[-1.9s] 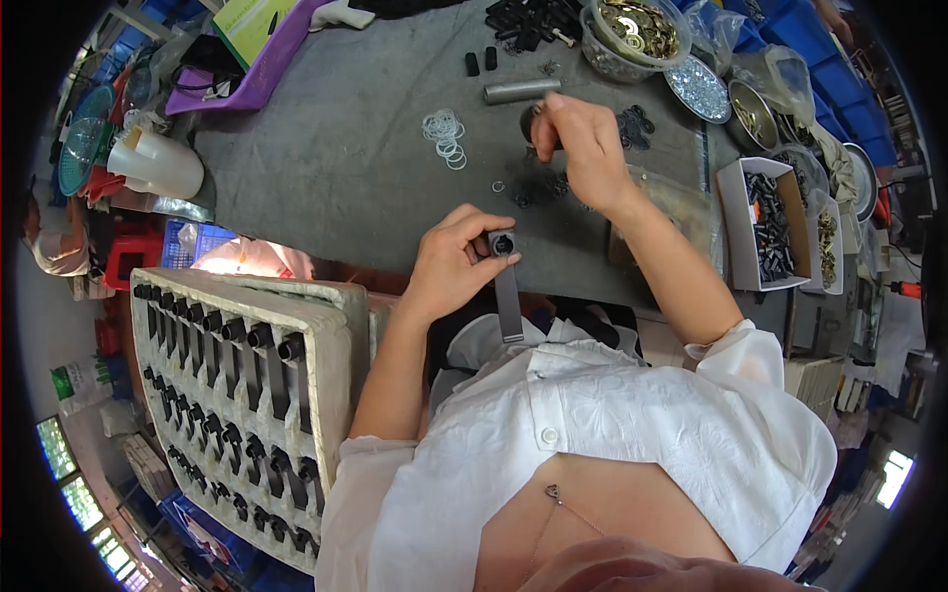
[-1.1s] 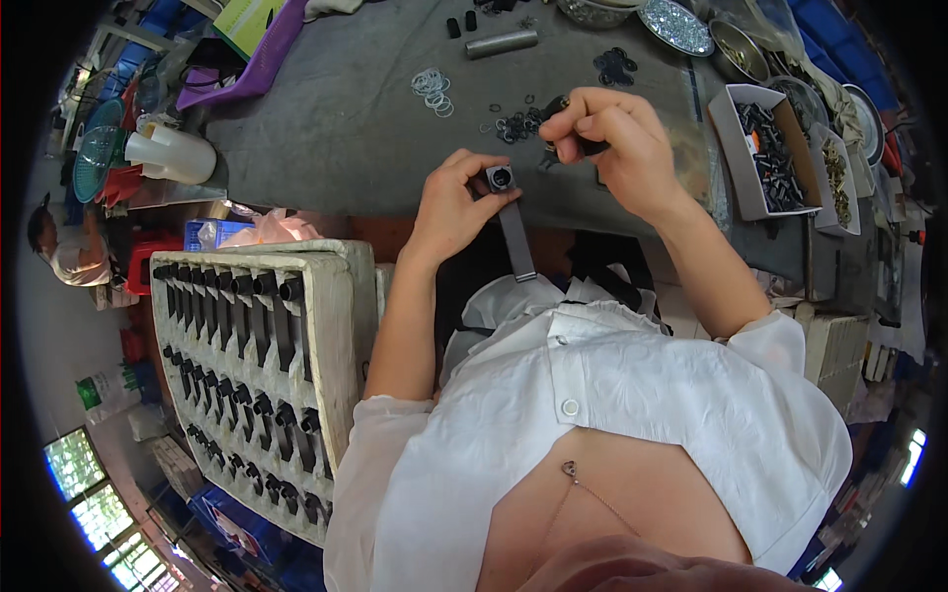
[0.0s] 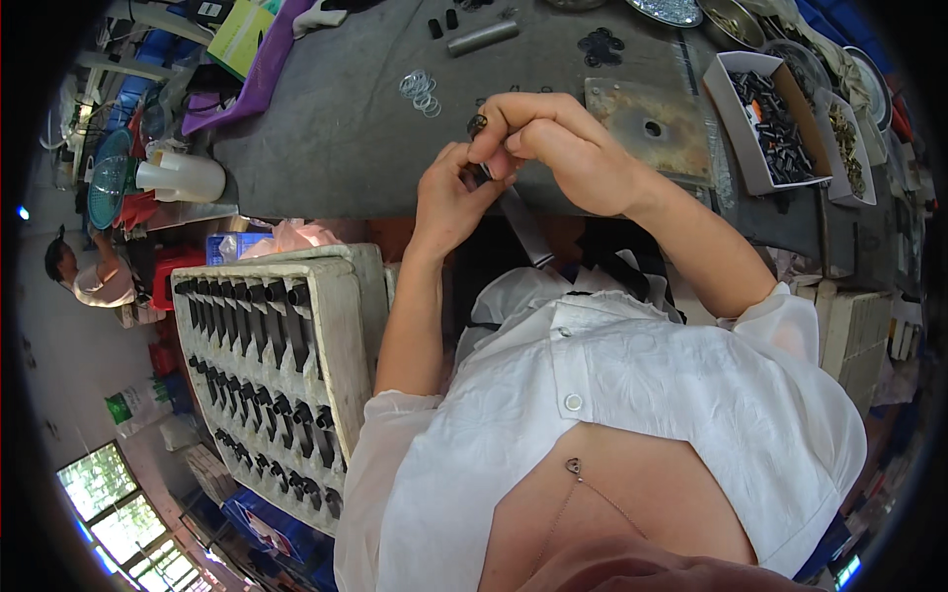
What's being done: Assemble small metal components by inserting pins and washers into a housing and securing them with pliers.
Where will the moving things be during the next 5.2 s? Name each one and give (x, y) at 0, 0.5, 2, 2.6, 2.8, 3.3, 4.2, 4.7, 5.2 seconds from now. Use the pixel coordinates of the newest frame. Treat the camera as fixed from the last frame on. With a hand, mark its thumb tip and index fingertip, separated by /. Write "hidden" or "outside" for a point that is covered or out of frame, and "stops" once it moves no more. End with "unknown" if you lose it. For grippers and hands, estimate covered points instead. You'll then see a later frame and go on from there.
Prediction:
black-handled pliers: (480, 136) (502, 138) (516, 188) (516, 225) (500, 238) (473, 221) (618, 153) (692, 162) (711, 179)
dark grey metal lever handle: (518, 218) (527, 217) (500, 225) (210, 431) (244, 452) (264, 442) hidden hidden hidden
dark grey metal lever handle: hidden hidden hidden hidden hidden (240, 440) (351, 222) (491, 210) (479, 211)
left hand: (507, 183)/(495, 165) (515, 189)/(497, 172) (480, 208)/(481, 165) (223, 429)/(202, 427) (249, 451)/(232, 449) (245, 439)/(241, 442) (274, 168)/(307, 170) (453, 145)/(472, 160) (482, 176)/(461, 155)
right hand: (522, 147)/(493, 165) (536, 153)/(500, 167) (514, 206)/(506, 184) (487, 234)/(484, 232) (479, 246)/(475, 247) (458, 232)/(455, 233) (585, 149)/(570, 132) (664, 154)/(658, 143) (683, 171)/(680, 160)

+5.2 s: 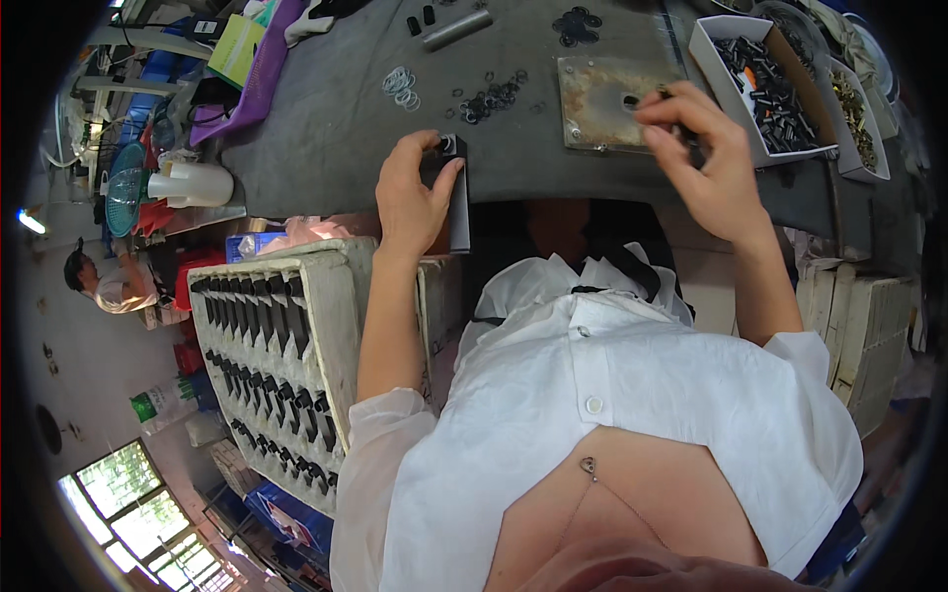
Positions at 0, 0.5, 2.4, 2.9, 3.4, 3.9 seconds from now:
black-handled pliers: (687, 139) (797, 97) (472, 179) (503, 157) (525, 143) (506, 160)
dark grey metal lever handle: (458, 192) (455, 196) (379, 193) (369, 219) (334, 205) (356, 213)
dark metal pin: hidden hidden (417, 176) (436, 179) (454, 153) (435, 176)
left hand: (459, 158)/(436, 140) (452, 163)/(436, 152) (405, 185)/(425, 171) (377, 192)/(404, 177) (348, 184)/(369, 167) (371, 191)/(397, 177)
right hand: (654, 132)/(651, 122) (784, 90)/(787, 84) (430, 173)/(429, 160) (457, 183)/(460, 172) (476, 159)/(485, 149) (459, 177)/(466, 167)

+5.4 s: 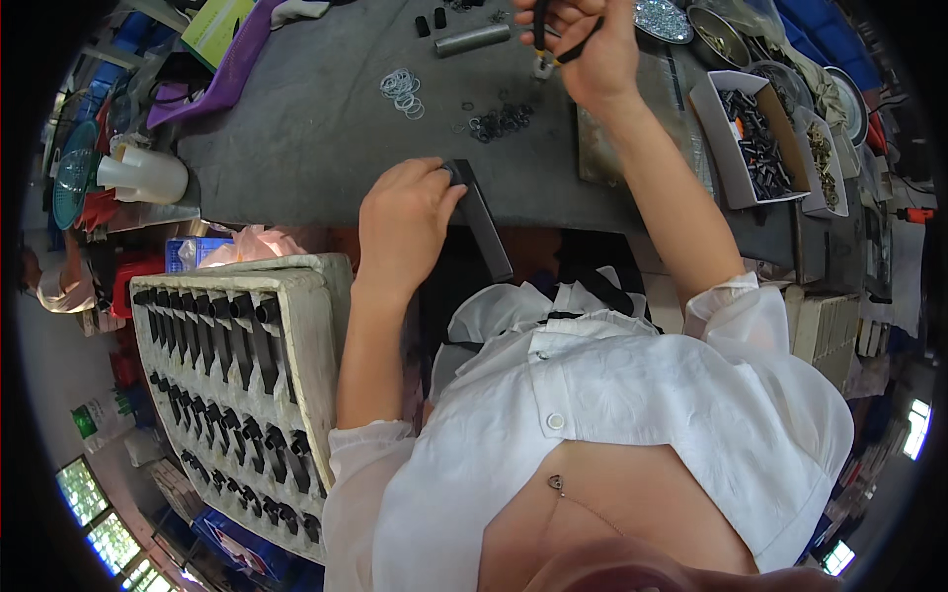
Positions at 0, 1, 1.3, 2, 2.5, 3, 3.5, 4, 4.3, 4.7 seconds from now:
black-handled pliers: (550, 47) (509, 48) (506, 45) (526, 65) (563, 169) (565, 158) (566, 185) (536, 156) (502, 165) (452, 173)
dark grey metal lever handle: (483, 222) (484, 227) (481, 217) (492, 222) (497, 223) (493, 231) (493, 235) (488, 224) (493, 230) (500, 240)
left hand: (458, 193)/(447, 178) (470, 202)/(463, 187) (461, 192)/(453, 180) (488, 191)/(473, 166) (496, 190)/(484, 172) (497, 203)/(481, 180) (494, 204)/(478, 185) (487, 189)/(472, 164) (492, 196)/(478, 172) (481, 184)/(468, 166)
right hand: outside outside outside (548, 15)/(509, 56) (586, 138)/(545, 165) (605, 123)/(549, 156) (605, 170)/(548, 183) (642, 130)/(526, 139) (536, 154)/(468, 168) (497, 193)/(452, 201)

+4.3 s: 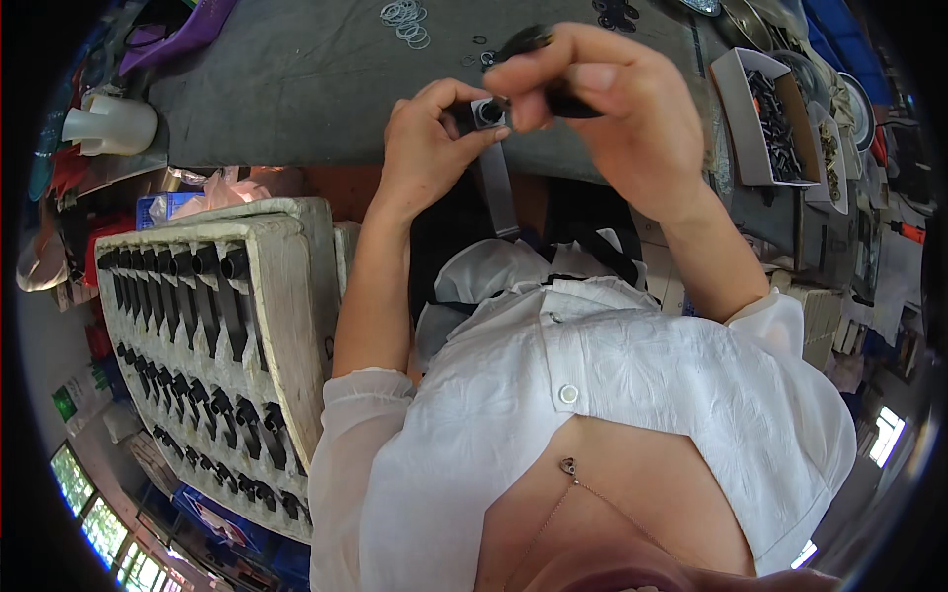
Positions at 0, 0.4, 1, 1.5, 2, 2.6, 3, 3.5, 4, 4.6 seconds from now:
black-handled pliers: (542, 83) (477, 87) (473, 86) (526, 107) (569, 127) (591, 178) (579, 128) (513, 171) (467, 203) (556, 145)
dark grey metal lever handle: (495, 173) (503, 184) (503, 186) (494, 182) (485, 178) (492, 174) (123, 415) (186, 475) (170, 426) hidden
dark grey metal lever handle: hidden hidden hidden hidden hidden hidden hidden hidden (159, 426) (100, 416)
left hand: (498, 135)/(484, 109) (486, 121)/(474, 100) (487, 124)/(469, 102) (484, 143)/(481, 114) (481, 126)/(473, 101) (501, 197)/(491, 158) (129, 404)/(100, 394) (192, 472)/(173, 472) (165, 431)/(160, 427) (81, 451)/(76, 445)
right hand: (590, 73)/(495, 84) (534, 113)/(470, 123) (528, 137)/(484, 127) (464, 178)/(475, 176) (548, 153)/(557, 127) (555, 213)/(559, 200) (570, 118)/(561, 132) (501, 131)/(506, 151) (433, 190)/(451, 196) (578, 99)/(533, 51)

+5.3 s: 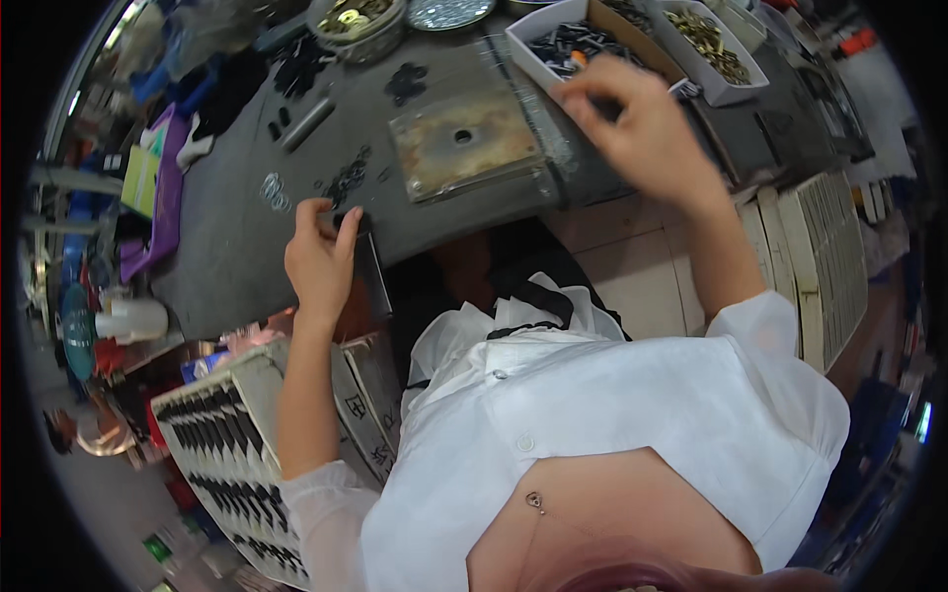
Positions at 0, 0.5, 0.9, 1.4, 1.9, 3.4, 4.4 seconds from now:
black-handled pliers: (607, 107) hidden hidden hidden (644, 19) (367, 246) (365, 367)
dark grey metal lever handle: (370, 266) (392, 266) (397, 246) (397, 246) (395, 246) (304, 320) (311, 325)
left hand: (354, 216)/(337, 220) (380, 233)/(368, 213) (380, 217)/(370, 210) (380, 216)/(369, 210) (377, 216)/(365, 210) (310, 294)/(323, 269) (289, 296)/(301, 260)
right hand: (571, 99)/(563, 86) (576, 58)/(571, 45) (660, 59)/(649, 39) (651, 65)/(640, 41) (645, 39)/(635, 25) (342, 279)/(335, 259) (388, 370)/(378, 367)

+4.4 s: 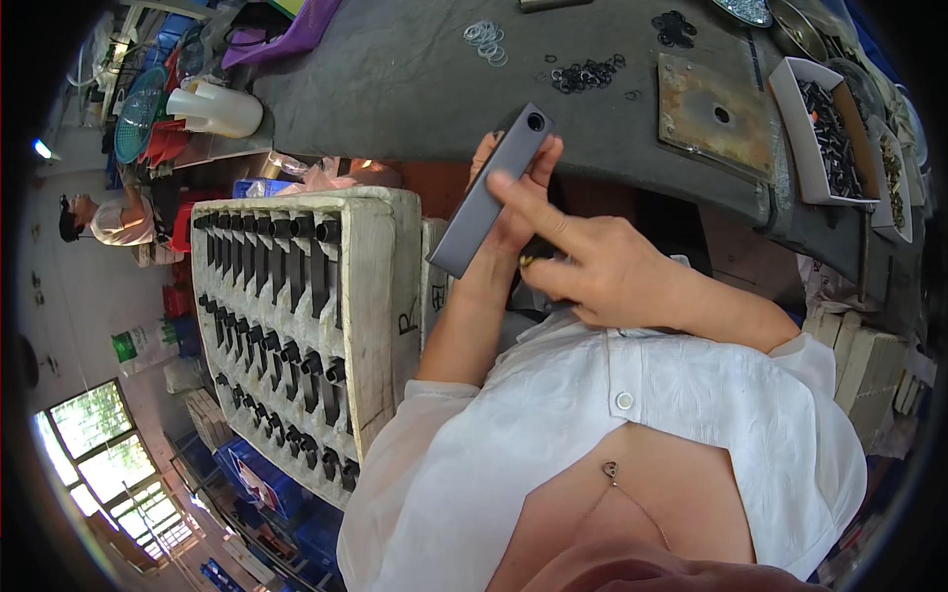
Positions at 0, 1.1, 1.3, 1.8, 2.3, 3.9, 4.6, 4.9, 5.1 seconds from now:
black-handled pliers: (536, 269) (639, 215) (594, 244) (533, 303) hidden (652, 142) (594, 96) (717, 86) (704, 76)
dark grey metal lever handle: (489, 192) (482, 175) (486, 170) (530, 186) (527, 188) (533, 218) (550, 169) (573, 167) (585, 169)
dark metal pin: hidden (585, 225) hidden hidden hidden (571, 139) (579, 126) hidden hidden
left hand: (482, 148)/(515, 119) (458, 120)/(490, 105) (479, 121)/(513, 112) (496, 117)/(524, 119) (492, 113)/(523, 117) (493, 131)/(542, 136) (556, 133)/(543, 118) (566, 126)/(552, 110) (569, 131)/(558, 116)
right hand: (558, 285)/(558, 277) (605, 231)/(603, 225) (591, 246)/(594, 243) (575, 314)/(579, 305) (591, 244)/(590, 238) (592, 146)/(591, 132) (593, 138)/(593, 123) (752, 35)/(697, 2) (756, 17)/outside

